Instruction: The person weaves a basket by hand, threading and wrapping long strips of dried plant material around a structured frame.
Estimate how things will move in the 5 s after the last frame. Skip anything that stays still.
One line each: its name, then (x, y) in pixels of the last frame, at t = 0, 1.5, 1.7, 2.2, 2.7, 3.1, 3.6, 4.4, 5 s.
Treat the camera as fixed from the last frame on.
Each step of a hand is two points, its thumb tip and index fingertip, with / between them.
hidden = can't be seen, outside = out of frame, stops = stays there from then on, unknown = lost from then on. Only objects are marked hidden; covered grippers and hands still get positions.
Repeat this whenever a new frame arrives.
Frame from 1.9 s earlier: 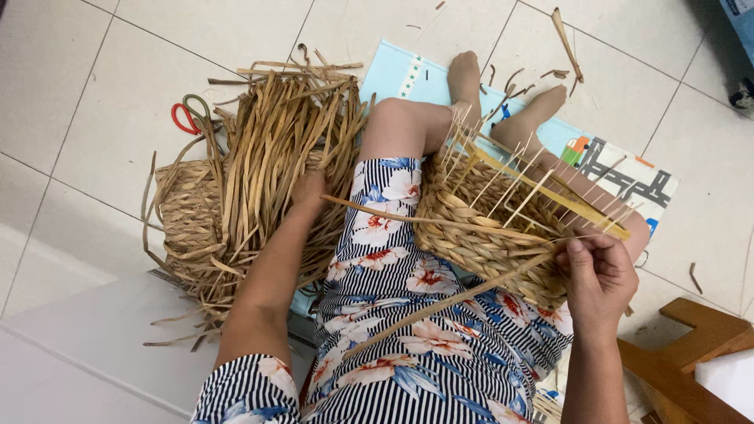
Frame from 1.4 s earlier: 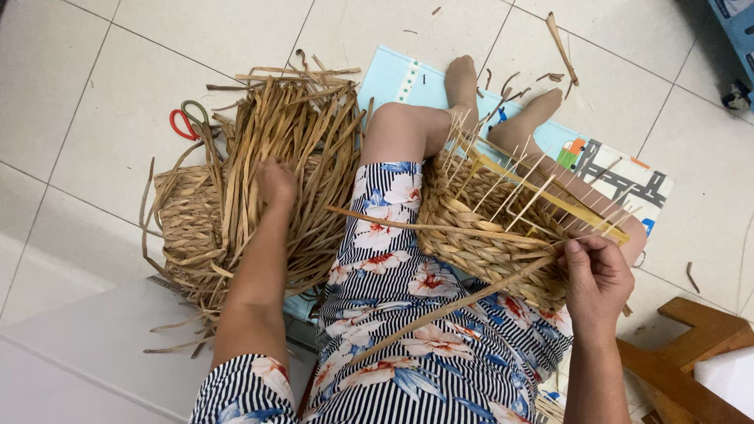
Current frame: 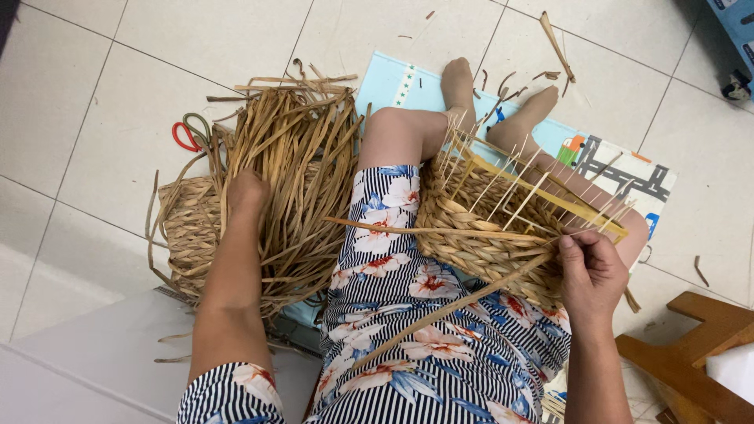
partly woven rectangular basket: (507, 227) (525, 223) (526, 220) (528, 216) (519, 217) (512, 215) (507, 214) (498, 213) (506, 214)
long dried plant strip: hidden (337, 225) (567, 256) (346, 178) (394, 206) (397, 202) (399, 200) (389, 201) (384, 204)
left hand: (265, 183)/(258, 181) (430, 259)/(441, 253) (408, 236)/(421, 226) (499, 267)/(520, 219) (509, 237)/(518, 229) (524, 240)/(528, 232) (516, 236)/(520, 224) (489, 258)/(490, 249) (482, 217)/(487, 210)
right hand: (567, 238)/(568, 236) (487, 277)/(483, 247) (627, 269)/(619, 265) (538, 253)/(533, 245) (543, 239)/(545, 226) (519, 250)/(526, 247) (529, 220)/(526, 217) (524, 217)/(523, 220) (509, 226)/(512, 216)

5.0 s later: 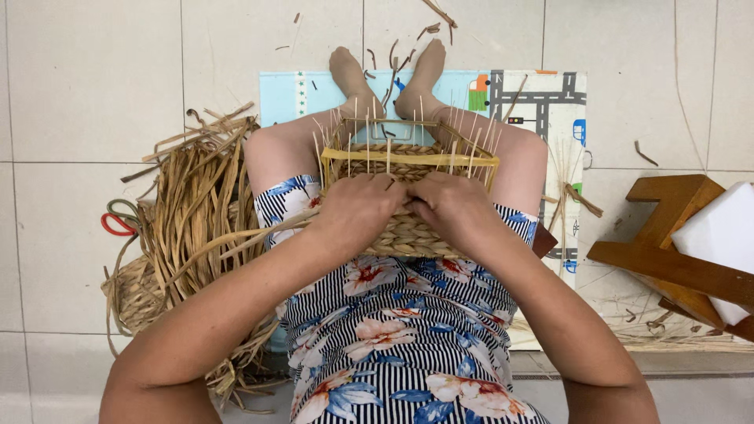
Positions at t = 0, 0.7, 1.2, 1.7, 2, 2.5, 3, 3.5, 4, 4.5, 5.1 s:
partly woven rectangular basket: (406, 192) (408, 192) (408, 194) (407, 207) (406, 205) (405, 202) (406, 198) (409, 197) (409, 197) (414, 195) (416, 189)
long dried plant strip: (277, 228) (231, 285) (279, 276) (320, 267) (322, 264) (321, 259) (317, 255) (313, 265) (312, 271) (306, 274) (336, 258)
left hand: (387, 203)/(389, 195) (411, 204)/(413, 198) (416, 203)/(418, 197) (393, 172)/(404, 170) (406, 216)/(409, 220) (402, 208)/(414, 210) (376, 163)/(383, 154) (406, 195)/(411, 192) (388, 211)/(397, 208) (409, 181)/(407, 192) (351, 198)/(355, 195)
right hand: (411, 204)/(411, 193) (418, 202)/(423, 199) (422, 218)/(431, 212) (417, 221)/(419, 214) (420, 223)/(428, 214) (417, 221)/(423, 213) (433, 224)/(439, 207) (420, 212)/(431, 195) (435, 205)/(435, 198) (390, 218)/(389, 200) (405, 243)/(409, 229)

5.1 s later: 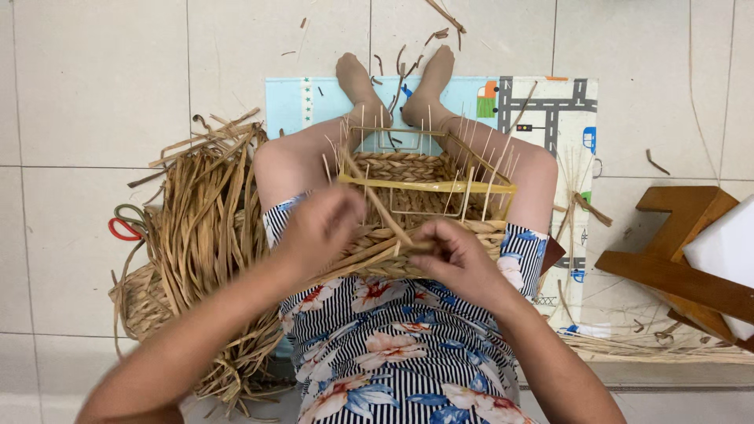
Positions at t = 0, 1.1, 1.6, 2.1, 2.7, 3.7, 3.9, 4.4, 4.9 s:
long dried plant strip: (342, 271) (260, 304) (291, 324) (251, 234) (265, 227) (255, 242) (263, 260) (252, 238) (252, 241)
left hand: (358, 214)/(361, 211) (384, 271)/(387, 233) (380, 272)/(372, 257) (357, 222)/(354, 216) (375, 263)/(384, 246) (389, 236)/(387, 214) (368, 223)/(369, 216) (357, 218)/(361, 211) (369, 225)/(372, 211)
right hand: (411, 259)/(415, 245) (375, 364)/(334, 319) (432, 210)/(416, 204) (425, 208)/(411, 203) (402, 228)/(401, 213) (400, 231)/(394, 220) (402, 216)/(396, 205) (405, 215)/(402, 206) (389, 218)/(391, 210)

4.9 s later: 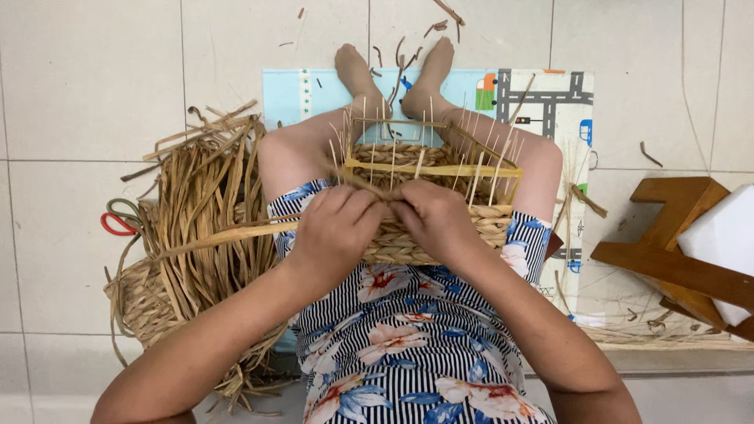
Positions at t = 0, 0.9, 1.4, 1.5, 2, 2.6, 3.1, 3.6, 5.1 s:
long dried plant strip: (253, 231) (384, 224) (245, 201) (249, 197) (275, 171) (353, 284) (270, 191) hidden (351, 211)
left hand: (374, 215)/(377, 201) (369, 230)/(364, 216) (342, 200)/(339, 199) (349, 202)/(344, 199) (389, 208)/(383, 200) (351, 207)/(344, 204) (347, 221)/(347, 207) (330, 196)/(338, 184) (343, 180)/(348, 171)
right hand: (393, 209)/(395, 201) (397, 203)/(392, 193) (390, 202)/(400, 189) (377, 209)/(387, 196) (395, 217)/(400, 212) (381, 199)/(378, 192) (384, 196)/(383, 190) (360, 204)/(368, 195) (369, 201)/(369, 186)

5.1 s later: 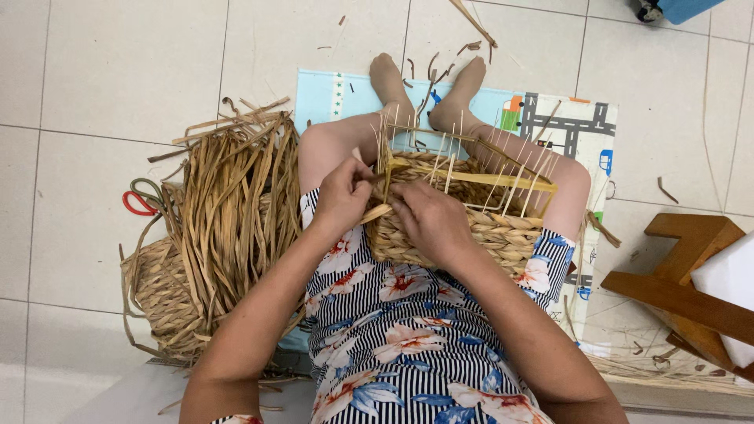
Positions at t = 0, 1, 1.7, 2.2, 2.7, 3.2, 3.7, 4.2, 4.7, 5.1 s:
partly woven rectangular basket: (459, 205) (464, 211) (447, 213) (432, 205) (439, 179) (428, 178) (424, 178) (422, 181) (424, 181) (428, 182)
long dried plant strip: (376, 213) (376, 198) (394, 168) (404, 181) (394, 172) (396, 194) (347, 220) (327, 233) (269, 258) (290, 259)
left hand: (367, 183)/(371, 174) (363, 189)/(361, 192) (323, 148)/(320, 147) (308, 180)/(317, 180) (358, 193)/(324, 172) (537, 210)/(530, 212) (485, 205)/(491, 201) (495, 196)/(485, 199) (499, 206)/(500, 201) (484, 204)/(491, 194)
right hand: (394, 205)/(395, 191) (407, 205)/(396, 182) (470, 227)/(481, 227) (545, 226)/(555, 224) (536, 208)/(543, 203) (537, 216)/(542, 207) (524, 196)/(522, 194) (530, 195)/(530, 191) (516, 212)/(518, 206) (508, 210)/(507, 202)

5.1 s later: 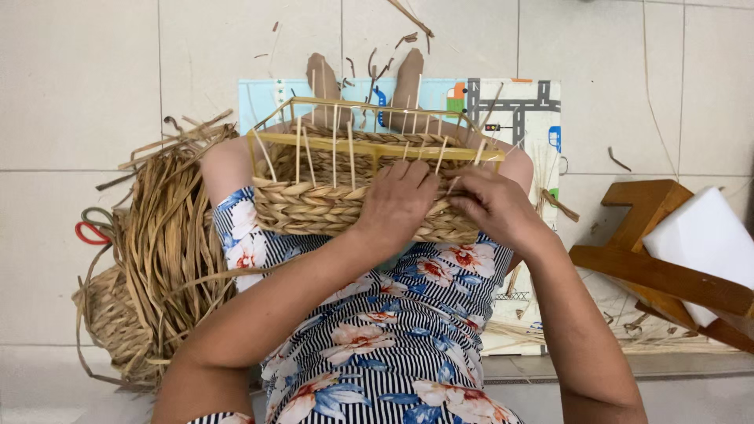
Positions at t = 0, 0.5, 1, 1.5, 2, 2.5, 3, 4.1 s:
partly woven rectangular basket: (371, 179) (397, 188) (390, 180) (395, 175) (393, 178) (371, 183) (371, 183) (361, 169)
long dried plant strip: (253, 271) (379, 239) (379, 239) (379, 239) (379, 239) (379, 239) (379, 239) (302, 226)
long dried plant strip: hidden hidden hidden hidden (158, 221) (135, 182) (323, 229) (285, 212)
left hand: (428, 195)/(433, 184) (318, 165)/(323, 164) (188, 253)/(184, 250) (188, 250)/(180, 247) (186, 232)/(175, 238) (161, 216)/(169, 206) (264, 248)/(270, 229) (426, 205)/(425, 189)
right hand: (454, 198)/(453, 190) (474, 184)/(473, 184) (497, 178)/(502, 171) (510, 175)/(511, 175) (501, 177)/(501, 180) (438, 203)/(437, 205) (513, 205)/(504, 199) (444, 202)/(446, 195)

